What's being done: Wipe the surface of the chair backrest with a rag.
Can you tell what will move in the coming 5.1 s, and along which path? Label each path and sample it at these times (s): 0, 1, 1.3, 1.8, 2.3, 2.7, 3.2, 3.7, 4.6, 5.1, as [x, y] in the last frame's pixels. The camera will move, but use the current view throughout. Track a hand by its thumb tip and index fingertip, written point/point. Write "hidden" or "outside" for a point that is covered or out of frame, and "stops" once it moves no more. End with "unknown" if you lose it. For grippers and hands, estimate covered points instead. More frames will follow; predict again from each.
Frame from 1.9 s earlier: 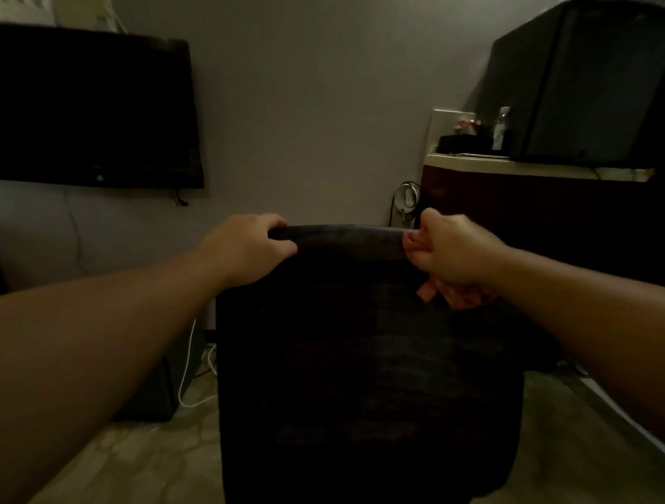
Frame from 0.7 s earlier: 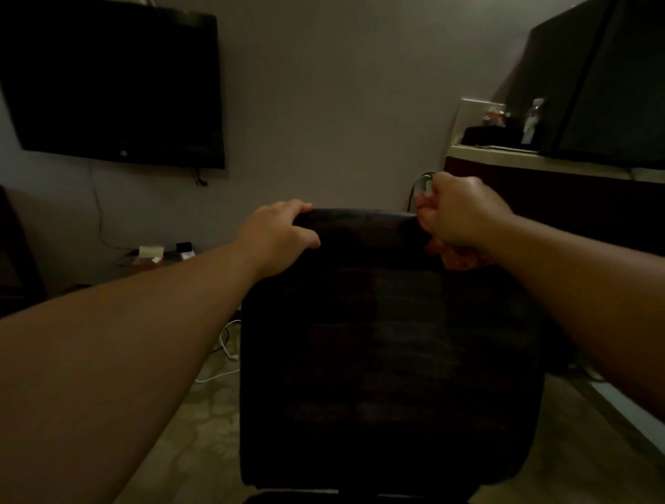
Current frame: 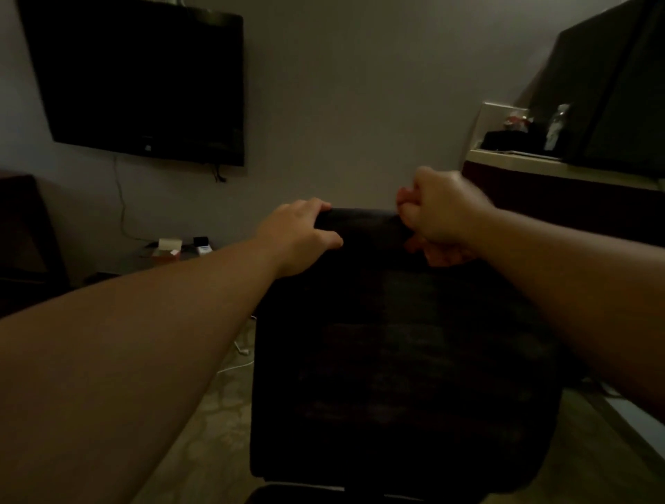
red-orange rag: [426, 229] [390, 231] [406, 230] [363, 254] [363, 229] [333, 246] [538, 255] [588, 296] [584, 309] [589, 317]
left hand: [343, 236]/[331, 207] [335, 240]/[329, 207] [298, 241]/[297, 214] [277, 220]/[297, 222] [269, 214]/[295, 219] [262, 202]/[300, 224] [375, 249]/[362, 204] [403, 248]/[399, 219] stops
right hand: [400, 202]/[417, 202] [367, 202]/[383, 201] [379, 213]/[396, 209] [339, 234]/[353, 227] [332, 206]/[351, 201] [302, 227]/[317, 213] [506, 250]/[528, 241] [581, 312]/[578, 275] [598, 319]/[597, 291] [593, 338]/[585, 332]

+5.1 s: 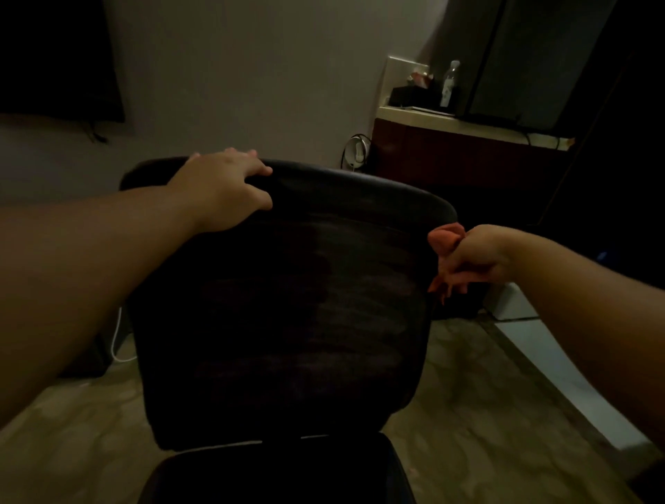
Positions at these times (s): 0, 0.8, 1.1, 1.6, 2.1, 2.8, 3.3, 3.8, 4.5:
red-orange rag: [449, 253] [443, 240] [440, 241] [440, 232] [439, 226] [366, 211] [383, 214] [301, 207] [301, 205]
left hand: [270, 201]/[272, 168] [267, 201]/[274, 168] [241, 192]/[251, 154] [233, 198]/[235, 148] [229, 196]/[232, 148] [228, 192]/[230, 149] [219, 188]/[227, 148] [209, 191]/[218, 148] [139, 176]/[166, 156]
right hand: [450, 270]/[447, 266] [448, 249]/[461, 219] [439, 253]/[443, 237] [442, 243]/[446, 228] [437, 234]/[442, 225] [373, 222]/[372, 203] [386, 233]/[392, 205] [311, 221]/[303, 188] [308, 221]/[296, 189]

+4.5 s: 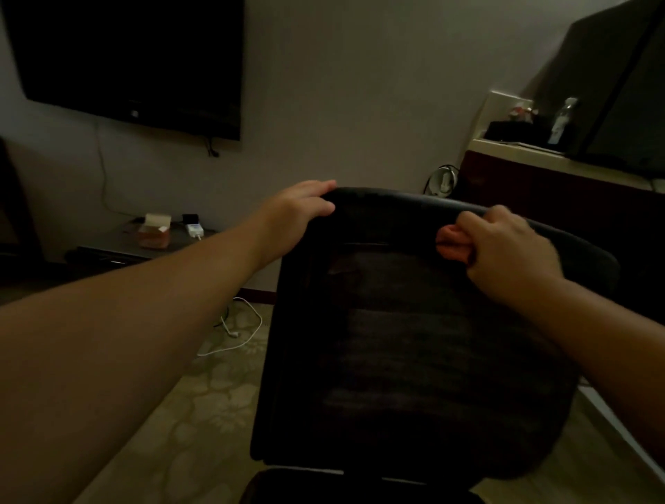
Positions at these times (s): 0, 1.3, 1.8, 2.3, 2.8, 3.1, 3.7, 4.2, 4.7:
red-orange rag: [454, 243] [323, 236] [530, 238] [596, 276] [560, 277] [571, 276] [574, 279] [514, 270] [487, 301]
left hand: [330, 204]/[337, 185] [322, 157]/[338, 203] [393, 232]/[365, 180] [459, 251]/[439, 202] [455, 252]/[435, 202] [455, 255]/[437, 204] [449, 257]/[438, 204] [442, 257]/[433, 204] [443, 255]/[436, 207]
right hand: [459, 260]/[453, 227] [332, 241]/[322, 211] [529, 249]/[541, 221] [585, 280]/[604, 273] [550, 277]/[563, 286] [563, 273]/[576, 285] [564, 279]/[580, 270] [505, 268]/[518, 270] [480, 307]/[504, 301]

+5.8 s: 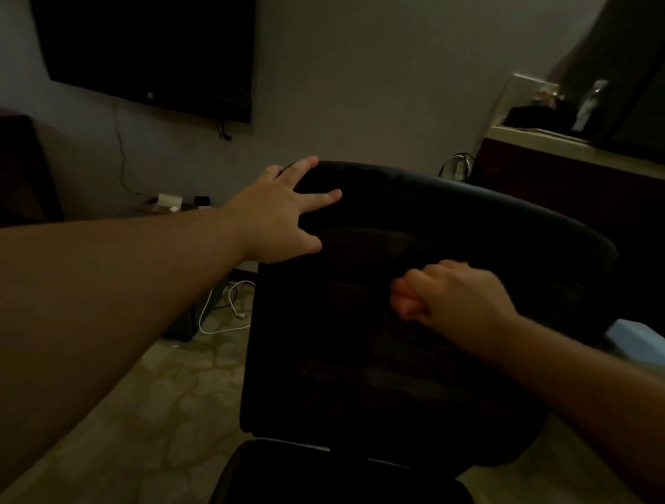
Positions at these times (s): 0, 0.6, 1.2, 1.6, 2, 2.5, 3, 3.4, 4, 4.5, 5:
red-orange rag: [408, 298] [393, 221] [380, 227] [350, 235] [324, 208] [445, 259] [582, 316] [551, 325] [474, 361] [482, 329] [462, 289]
left hand: [322, 243]/[338, 189] [321, 244]/[341, 188] [290, 296]/[292, 228] [292, 307]/[292, 237] [284, 327]/[300, 260] [316, 280]/[309, 270] [412, 314]/[443, 255] [416, 319]/[440, 257] [410, 319]/[437, 262] [414, 318]/[440, 263] [314, 299]/[326, 227]
right hand: [404, 300]/[417, 288] [389, 220]/[412, 220] [370, 230]/[381, 221] [343, 232]/[361, 231] [316, 206]/[339, 202] [436, 263]/[461, 262] [571, 324]/[591, 309] [551, 329]/[563, 320] [482, 350]/[497, 351] [476, 325]/[500, 329] [463, 285]/[484, 284]

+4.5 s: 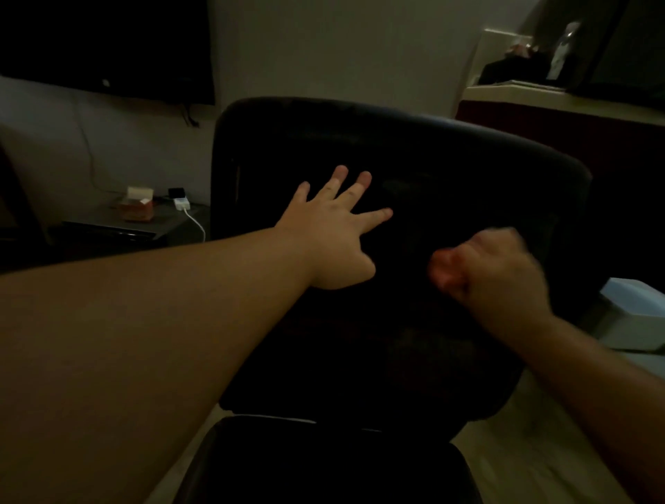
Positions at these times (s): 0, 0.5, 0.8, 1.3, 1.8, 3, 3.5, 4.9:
red-orange rag: [448, 270] [422, 228] [420, 216] [339, 240] [307, 284] [558, 295] [506, 331] [390, 309]
left hand: [368, 261]/[395, 201] [258, 250]/[264, 170] [252, 271]/[259, 193] [234, 288]/[250, 207] [220, 293]/[243, 216] [406, 316]/[432, 245] [412, 323]/[424, 250] [263, 316]/[258, 247]
right hand: [441, 267]/[467, 268] [421, 222]/[445, 220] [412, 217]/[437, 215] [340, 247]/[351, 235] [303, 284]/[311, 270] [552, 304]/[568, 277] [505, 336]/[503, 322] [393, 308]/[391, 301]

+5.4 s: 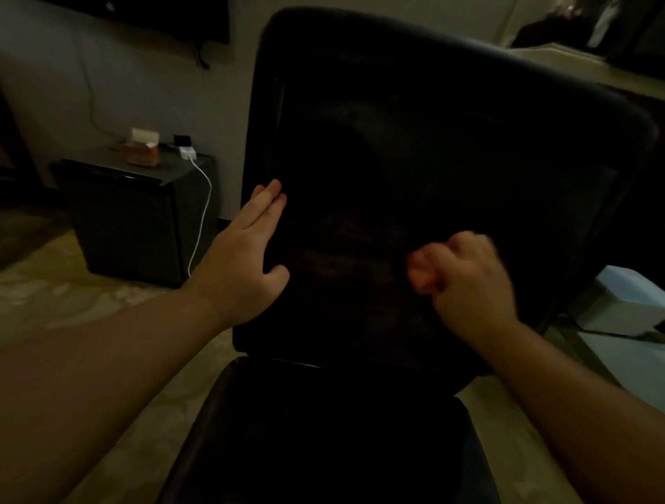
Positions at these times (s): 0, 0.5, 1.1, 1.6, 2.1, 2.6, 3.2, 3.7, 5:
red-orange rag: [425, 270] [398, 219] [335, 267] [312, 172] [354, 246] [536, 357] [498, 329] [499, 295] [329, 319]
left hand: [283, 263]/[280, 190] [282, 284]/[261, 223] [276, 306]/[264, 244] [268, 315]/[261, 251] [272, 334]/[265, 278] [404, 406]/[375, 329] [365, 449]/[363, 400] [335, 485]/[346, 407] [238, 490]/[278, 401]
right hand: [426, 262]/[427, 257] [406, 222]/[415, 212] [336, 267]/[336, 257] [316, 173]/[321, 156] [350, 238]/[361, 231] [526, 357]/[539, 341] [501, 323]/[505, 312] [487, 297]/[488, 286] [340, 309]/[331, 315]

